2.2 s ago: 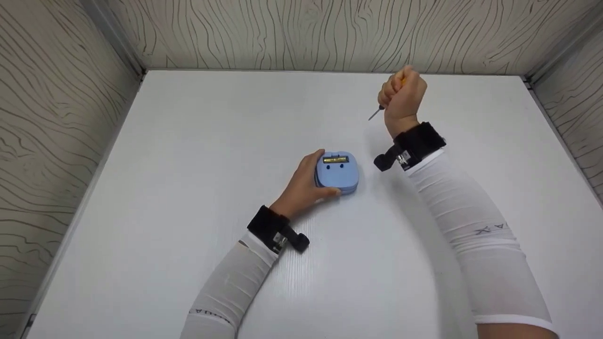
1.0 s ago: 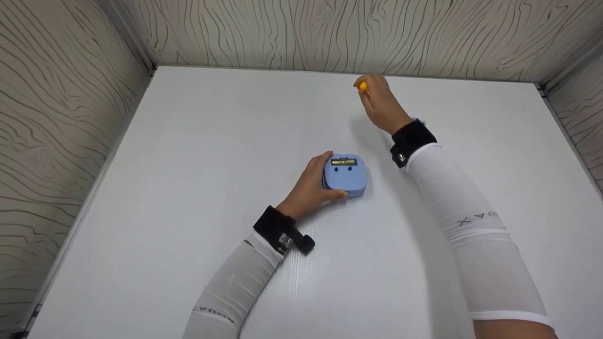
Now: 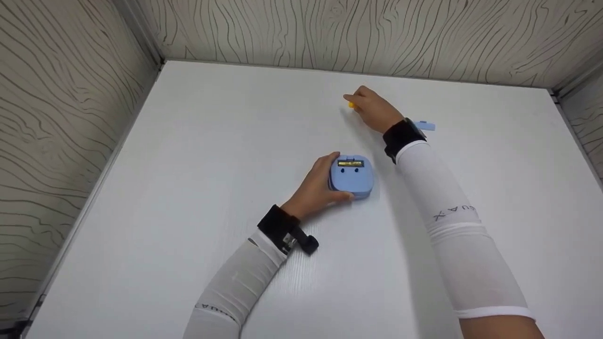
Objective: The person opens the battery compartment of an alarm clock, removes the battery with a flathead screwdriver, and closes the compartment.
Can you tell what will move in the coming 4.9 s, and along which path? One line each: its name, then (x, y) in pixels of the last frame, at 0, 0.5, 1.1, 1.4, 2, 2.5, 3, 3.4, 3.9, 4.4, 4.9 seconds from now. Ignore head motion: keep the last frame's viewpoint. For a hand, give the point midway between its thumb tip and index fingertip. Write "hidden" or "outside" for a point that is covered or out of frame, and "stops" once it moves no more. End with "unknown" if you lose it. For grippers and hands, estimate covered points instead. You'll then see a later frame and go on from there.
right hand: (356, 111) (356, 116) (351, 120) (351, 120) (352, 119) (354, 117) (359, 124) (371, 131) (371, 165) (370, 183) (371, 177)

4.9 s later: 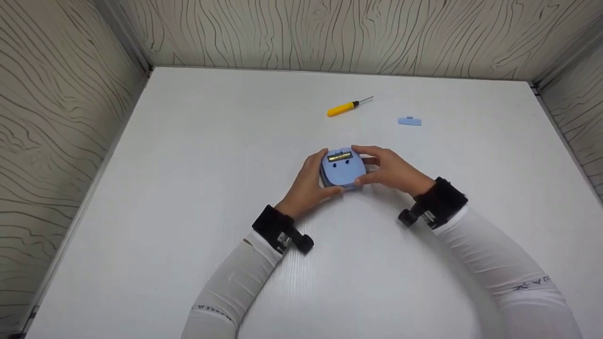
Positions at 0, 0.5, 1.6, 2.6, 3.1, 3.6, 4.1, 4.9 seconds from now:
right hand: (361, 173) (363, 168) (365, 163) (342, 167) stops

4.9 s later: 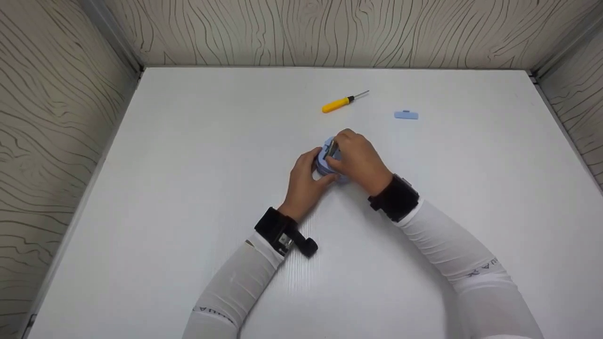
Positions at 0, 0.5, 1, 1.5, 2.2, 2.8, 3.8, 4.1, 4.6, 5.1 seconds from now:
gold and black battery: (332, 149) (331, 149) (331, 149) (330, 150) (334, 145) (334, 148) (334, 147) (344, 140) (379, 127) (411, 116)
right hand: (339, 160) (339, 162) (340, 164) (341, 163) (343, 157) (338, 158) (339, 158) (344, 149) (379, 137) (415, 127)

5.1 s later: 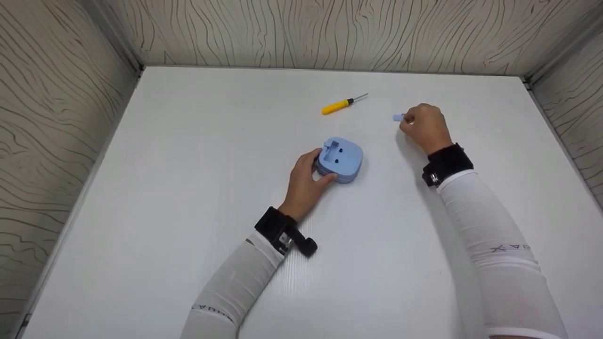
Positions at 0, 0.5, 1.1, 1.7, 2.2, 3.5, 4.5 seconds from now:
gold and black battery: (409, 119) (434, 118) hidden hidden hidden (449, 124) (456, 124)
right hand: (412, 130) (436, 129) (453, 125) (459, 127) (456, 129) (461, 123) (410, 127)

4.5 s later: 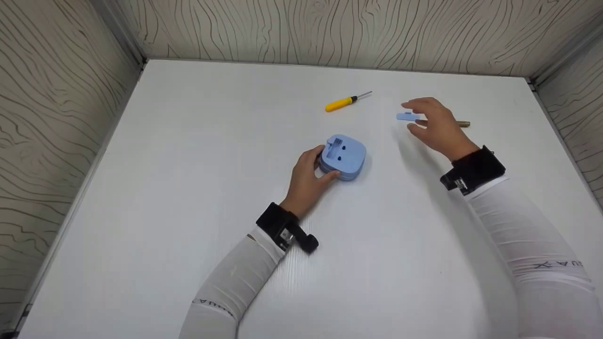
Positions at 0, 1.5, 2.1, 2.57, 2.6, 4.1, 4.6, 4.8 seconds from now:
right hand: (414, 126) (362, 163) (360, 163) (359, 166) (358, 167) (369, 170) (406, 140) (409, 136)

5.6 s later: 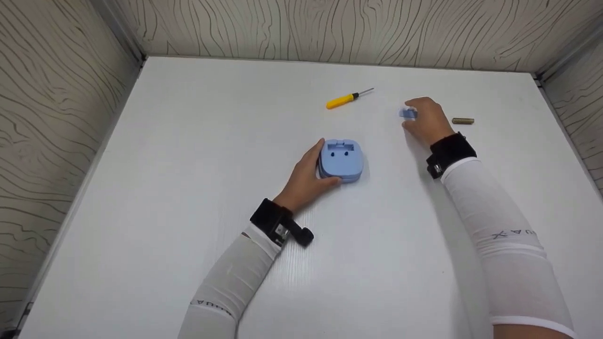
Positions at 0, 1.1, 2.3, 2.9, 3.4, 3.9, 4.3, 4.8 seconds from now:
light blue battery cover: (409, 114) (407, 115) (404, 119) (392, 122) (370, 127) (355, 130) (351, 132) (345, 138)
right hand: (413, 123) (414, 123) (412, 124) (401, 125) (376, 129) (362, 133) (357, 135) (350, 141)

